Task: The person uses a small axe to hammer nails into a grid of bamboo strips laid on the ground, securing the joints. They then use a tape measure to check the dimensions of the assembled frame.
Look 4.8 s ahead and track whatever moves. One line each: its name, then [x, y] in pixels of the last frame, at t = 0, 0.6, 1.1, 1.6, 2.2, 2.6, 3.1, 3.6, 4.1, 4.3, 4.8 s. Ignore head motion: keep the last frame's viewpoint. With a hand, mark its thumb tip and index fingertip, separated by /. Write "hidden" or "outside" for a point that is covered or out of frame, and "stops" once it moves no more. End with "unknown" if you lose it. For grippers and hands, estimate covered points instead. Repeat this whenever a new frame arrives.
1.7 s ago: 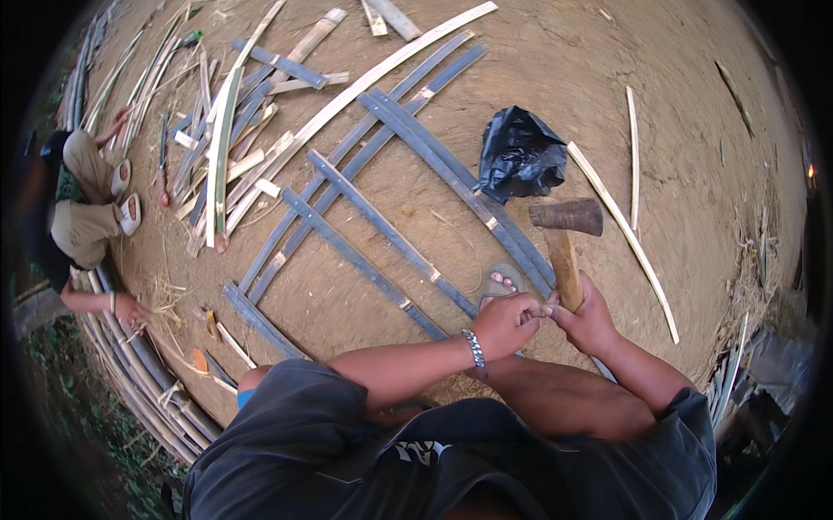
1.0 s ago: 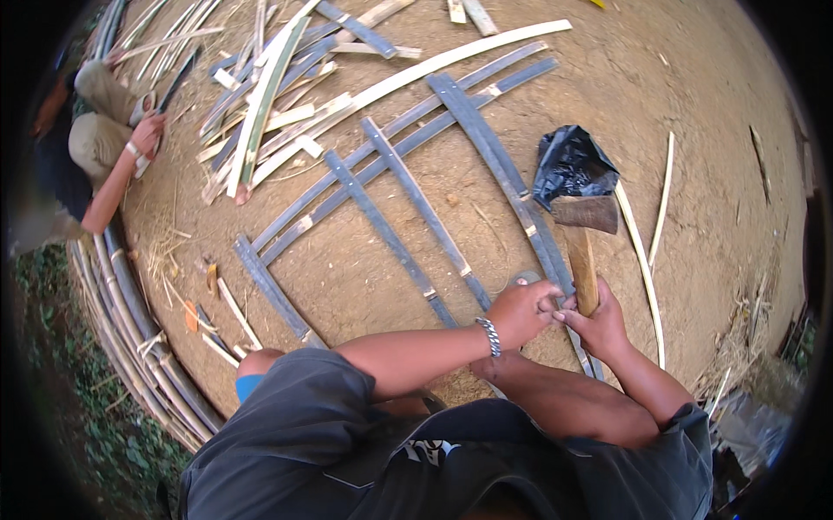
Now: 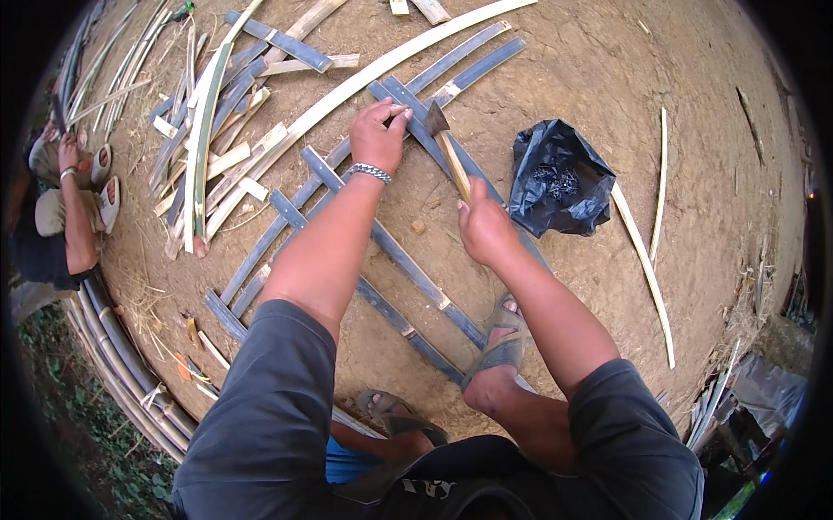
small axe with wooden handle: [449, 152] [484, 149] [481, 150] [479, 151] [445, 139] [450, 131] [458, 128] [449, 131] [460, 127] [454, 125] [472, 125]
left hand: [406, 114]/[404, 109] [420, 117]/[417, 113] [421, 120]/[414, 116] [420, 119]/[413, 116] [421, 119]/[414, 114] [421, 122]/[415, 114] [425, 119]/[418, 113] [424, 118]/[418, 114] [426, 117]/[419, 114] [424, 118]/[418, 115] [431, 125]/[414, 106]
right hand: [463, 204]/[473, 184] [474, 198]/[482, 182] [474, 198]/[481, 182] [471, 201]/[477, 187] [467, 190]/[474, 156] [471, 187]/[476, 148] [474, 184]/[480, 145] [468, 186]/[475, 147] [470, 178]/[477, 139] [470, 181]/[477, 143] [473, 179]/[487, 150]

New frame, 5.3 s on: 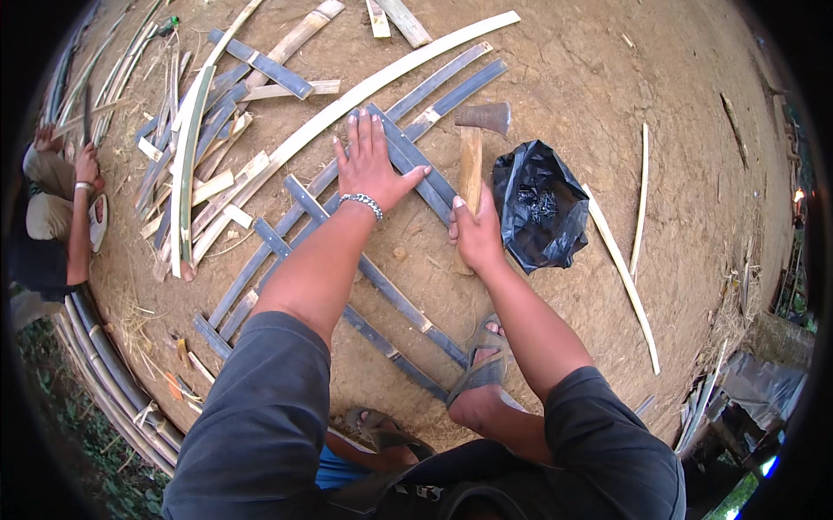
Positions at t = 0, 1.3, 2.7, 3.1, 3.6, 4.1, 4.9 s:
small axe with wooden handle: [471, 152] [438, 159] [444, 149] [703, 275] [632, 306] [619, 290] [749, 421]
left hand: [424, 167]/[371, 115] [413, 172]/[377, 118] [401, 161]/[377, 110] [539, 196]/[540, 187] [540, 198]/[538, 198] [546, 199]/[546, 194] [357, 243]/[360, 217]
right hand: [452, 200]/[466, 179] [449, 213]/[461, 178] [451, 207]/[466, 192] [675, 314]/[675, 297] [616, 352]/[615, 332] [604, 341]/[603, 323] [716, 442]/[718, 440]

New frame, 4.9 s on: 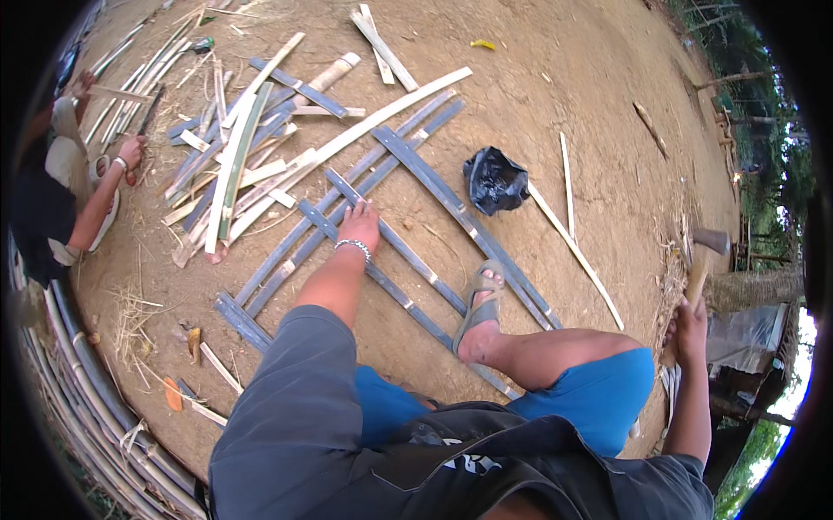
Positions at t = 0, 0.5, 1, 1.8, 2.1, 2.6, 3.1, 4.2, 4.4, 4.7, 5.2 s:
small axe with wooden handle: [699, 273] [571, 167] [448, 164] [422, 179] [419, 178] [423, 166] [420, 168] [422, 170] [418, 174] [421, 175] [441, 161]
left hand: [373, 228]/[372, 211] [374, 216]/[372, 207] [399, 159]/[395, 155] [399, 162]/[396, 161] [397, 162]/[394, 162] [399, 162]/[394, 162] [399, 161]/[393, 162] [386, 162]/[382, 137] unknown
right hand: [682, 299]/[683, 300] [569, 201]/[570, 196] [438, 193]/[443, 191] [418, 212]/[422, 207] [424, 210]/[431, 200] [427, 198]/[434, 184] [428, 201]/[435, 187] [428, 203]/[434, 188] [427, 209]/[433, 194] [426, 207]/[435, 193] [432, 191]/[438, 187]

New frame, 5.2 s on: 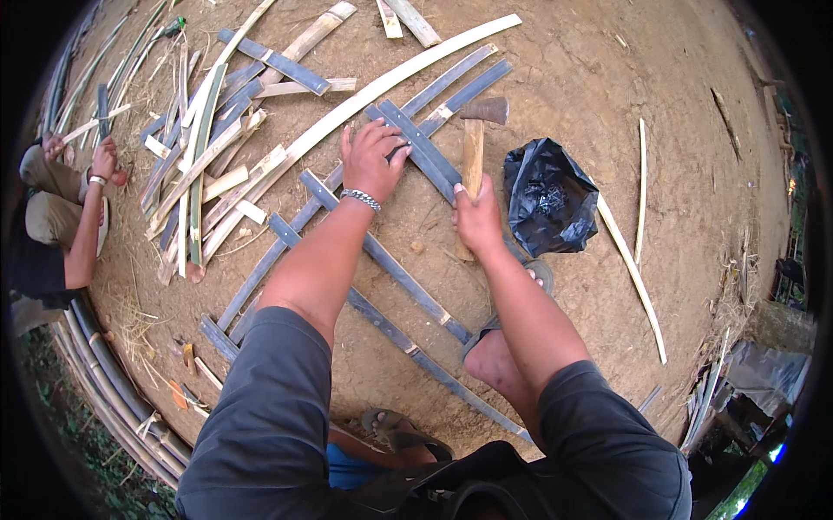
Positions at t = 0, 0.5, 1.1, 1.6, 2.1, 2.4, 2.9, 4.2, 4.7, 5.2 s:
small axe with wooden handle: [474, 146] [466, 146] [462, 148] [444, 154] [436, 156] [438, 151] [444, 156] [443, 162] [482, 196] [433, 169]
left hand: [407, 152]/[403, 143] [406, 146]/[404, 145] [395, 140]/[392, 137] [404, 146]/[398, 140] [404, 145]/[398, 142] [403, 145]/[399, 143] [406, 147]/[400, 145] [386, 114]/[380, 89] unknown
right hand: [458, 189]/[467, 181] [453, 192]/[463, 183] [450, 194]/[460, 184] [445, 202]/[458, 186] [442, 206]/[455, 183] [449, 206]/[460, 181] [451, 206]/[463, 182] [450, 213]/[463, 185] [443, 212]/[459, 184] [439, 219]/[454, 199]

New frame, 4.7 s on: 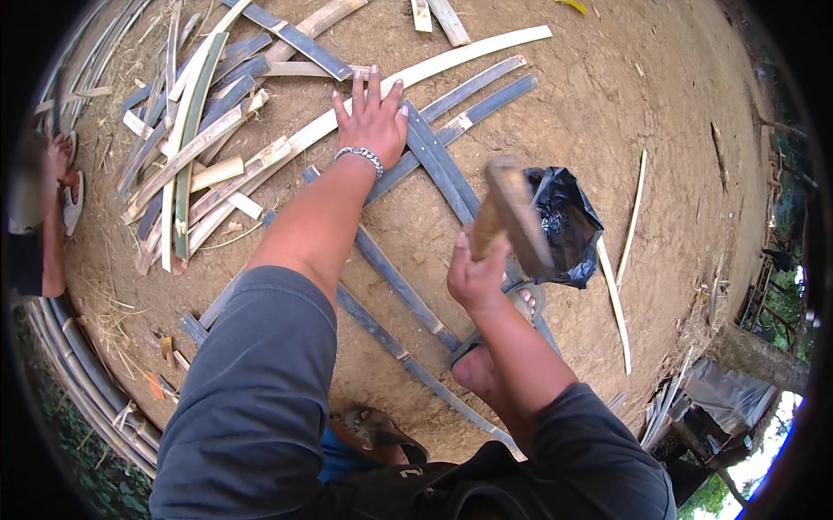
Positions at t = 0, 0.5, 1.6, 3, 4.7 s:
small axe with wooden handle: [495, 218] [445, 180] [649, 422] [548, 519] outside
right hand: [453, 229]/[472, 202] [446, 234]/[463, 213] [630, 430]/[637, 428] outside [628, 497]/[629, 485]

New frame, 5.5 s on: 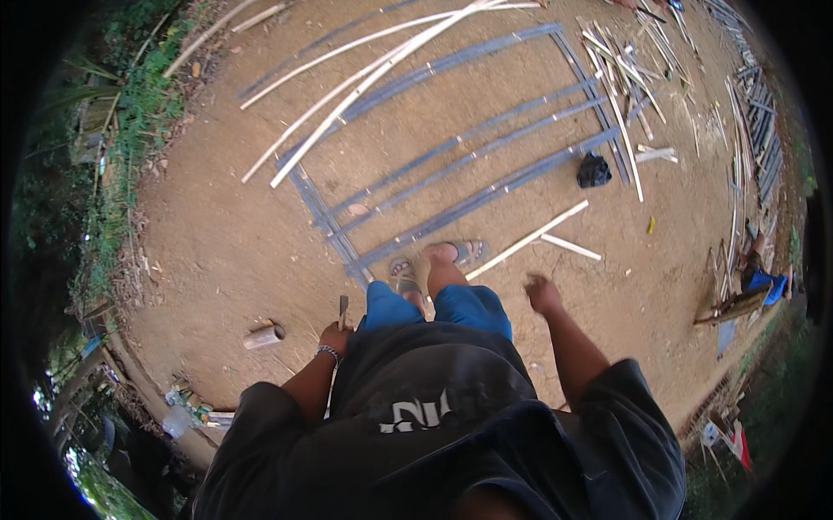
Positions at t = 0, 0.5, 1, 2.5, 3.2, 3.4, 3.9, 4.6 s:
small axe with wooden handle: [342, 317] [362, 357] [367, 381] [473, 263] [479, 233] [480, 233] [474, 240] [474, 240]
long bamboo strip, pale on one side and dark on the other: [526, 240] [526, 240] [504, 250] [535, 253] [530, 230] [519, 214] [485, 160] [480, 156]
left hand: [346, 328]/[339, 330] [359, 365]/[356, 362] [373, 374]/[370, 371] [471, 275]/[461, 262] [482, 239]/[478, 228] [482, 241]/[479, 226] [463, 212]/[459, 190] [470, 208]/[460, 195]
right hand: [520, 286]/[524, 275] [476, 289]/[480, 281] [469, 276]/[478, 274] [561, 323]/[567, 320] [560, 298]/[566, 293] [545, 280]/[551, 275] [515, 227]/[521, 215] [514, 231]/[518, 217]

